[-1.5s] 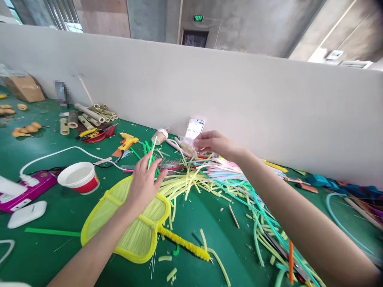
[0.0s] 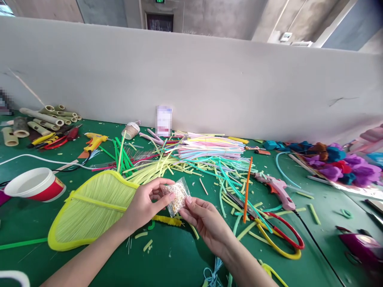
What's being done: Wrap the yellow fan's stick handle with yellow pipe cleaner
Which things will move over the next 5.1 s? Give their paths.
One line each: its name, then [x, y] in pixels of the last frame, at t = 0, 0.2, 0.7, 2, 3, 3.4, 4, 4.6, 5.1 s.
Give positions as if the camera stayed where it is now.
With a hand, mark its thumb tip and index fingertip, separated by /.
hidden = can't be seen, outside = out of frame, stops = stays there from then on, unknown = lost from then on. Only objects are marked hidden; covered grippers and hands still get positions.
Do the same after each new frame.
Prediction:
small clear bag of metal rings: [177, 197] [176, 196] [173, 197] [172, 202] [173, 201] [175, 203] [177, 196] [175, 194] [160, 181]
light blue tassel: [215, 269] [215, 269] [217, 265] [215, 269] [220, 258] [221, 258] [217, 273] [219, 267] [216, 268]
left hand: [175, 195]/[173, 186] [173, 195]/[173, 186] [178, 197]/[168, 184] [179, 202]/[173, 191] [178, 201]/[173, 189] [179, 204]/[174, 192] [178, 200]/[175, 178] [177, 194]/[170, 183] [167, 181]/[159, 169]
right hand: [186, 199]/[183, 200] [186, 200]/[181, 200] [191, 193]/[185, 195] [190, 209]/[191, 211] [185, 206]/[187, 210] [192, 209]/[195, 209] [184, 204]/[181, 209] [189, 201]/[182, 201] [190, 207]/[185, 210]

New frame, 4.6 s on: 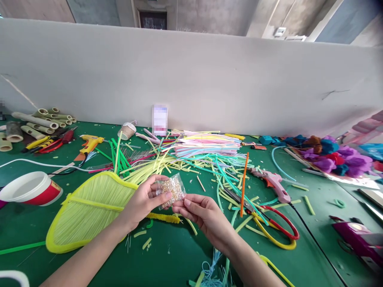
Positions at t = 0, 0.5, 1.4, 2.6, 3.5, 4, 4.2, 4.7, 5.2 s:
small clear bag of metal rings: [171, 191] [157, 179] [157, 177] [146, 165] [144, 162] stops
light blue tassel: [214, 260] [213, 262] [215, 257] [237, 255] [240, 255] [234, 257] [235, 257] [239, 258] [233, 258]
short pale yellow pipe cleaner piece: hidden [173, 208] [186, 216] [189, 214] stops
left hand: [173, 192]/[167, 181] [163, 179]/[156, 168] [160, 180]/[154, 166] [157, 167]/[150, 158] [221, 212]/[218, 217] [218, 214]/[216, 221] [221, 214]/[218, 221] [222, 214]/[218, 221] [223, 217]/[219, 225]
right hand: [185, 198]/[179, 199] [187, 204]/[182, 207] [185, 221]/[187, 219] [243, 199]/[239, 202] [227, 214]/[221, 216] [220, 218]/[218, 220] [222, 218]/[220, 220] [228, 215]/[223, 221] [222, 222]/[222, 225]

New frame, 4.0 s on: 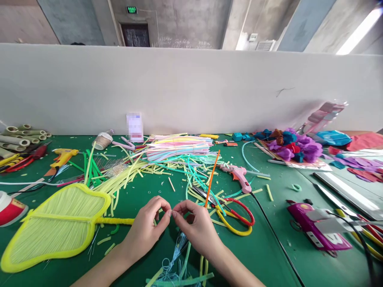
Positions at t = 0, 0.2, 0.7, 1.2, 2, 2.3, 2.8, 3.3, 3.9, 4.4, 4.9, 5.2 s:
spool of beige twine: [104, 141] [104, 141] [104, 141] [104, 141] [104, 141] [104, 141] [104, 141] [104, 141] [104, 141] [99, 141] [93, 142] [88, 142]
light blue tassel: [180, 246] [179, 245] [176, 245] [176, 247] [174, 243] [174, 244] [174, 244] [172, 247] [173, 248] [173, 240] [173, 234] [172, 239]
left hand: [170, 209]/[170, 216] [170, 209]/[170, 216] [169, 208]/[168, 215] [169, 211]/[169, 219] [168, 207]/[168, 215] [151, 191]/[156, 196] [129, 182]/[134, 177] [131, 224]/[136, 219] [121, 157]/[121, 153] unknown
right hand: [172, 212]/[172, 215] [171, 212]/[172, 214] [170, 208]/[172, 214] [171, 215]/[172, 218] [169, 210]/[172, 215] [167, 211]/[171, 216] [166, 212]/[171, 218] [165, 214]/[171, 219] [162, 218]/[168, 222] unknown

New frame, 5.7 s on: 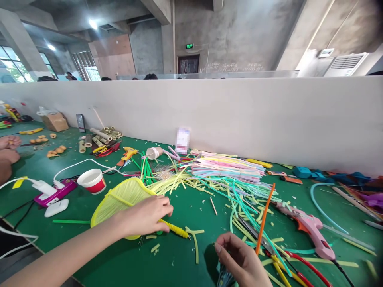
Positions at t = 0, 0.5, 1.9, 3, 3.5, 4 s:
yellow fan with wrapped handle: [123, 201] [121, 199] [145, 209] stops
light blue tassel: [224, 277] [225, 279] [227, 279] [226, 282] outside outside
small metal pliers: hidden hidden [132, 181] [227, 237] [228, 240] [230, 252]
left hand: [166, 231]/[166, 221] [169, 202]/[164, 208] [129, 185]/[128, 188] [211, 240]/[227, 232] [217, 237]/[226, 221] [201, 213]/[205, 210]
right hand: [215, 241]/[216, 251] [216, 241]/[218, 251] [220, 241]/[221, 249] [237, 238]/[234, 235] [225, 243]/[219, 234] [228, 247]/[227, 251]

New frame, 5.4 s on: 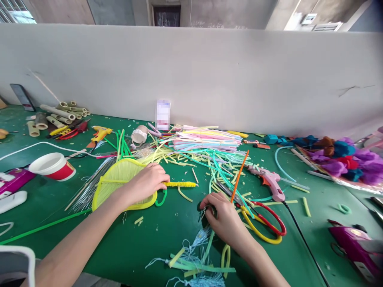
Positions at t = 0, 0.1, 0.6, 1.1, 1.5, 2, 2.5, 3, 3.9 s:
left hand: [168, 187]/[165, 190] [169, 182]/[168, 184] [174, 220]/[176, 215] [184, 202]/[182, 205] [190, 202]/[194, 192] [187, 193]/[188, 195] [193, 204]/[194, 202] [197, 201]/[195, 207] [192, 209]/[192, 215]
right hand: [211, 209]/[202, 210] [210, 207]/[201, 208] [199, 202]/[203, 211] [210, 196]/[213, 205] [196, 205]/[193, 202] [197, 207]/[195, 207] [197, 204]/[197, 207] [200, 199]/[197, 202] [199, 210]/[196, 213]

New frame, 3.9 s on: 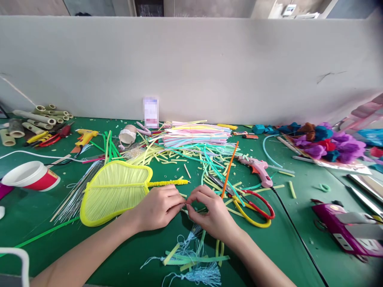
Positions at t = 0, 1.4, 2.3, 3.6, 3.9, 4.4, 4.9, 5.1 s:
light blue tassel: [192, 236] [196, 234] [197, 234] [199, 233] [199, 233] [200, 231] [198, 235] [196, 235]
left hand: [183, 205]/[184, 210] [174, 198]/[176, 199] [178, 191]/[180, 187] [188, 197]/[184, 201] [188, 197]/[184, 201] [187, 195]/[188, 191] [189, 196]/[186, 201] [191, 199]/[187, 202]
right hand: [191, 205]/[187, 208] [187, 205]/[188, 208] [182, 208]/[183, 209] [194, 199]/[191, 201] [194, 199]/[192, 201] [194, 198]/[193, 201] [193, 200]/[190, 202] [194, 203]/[190, 205]

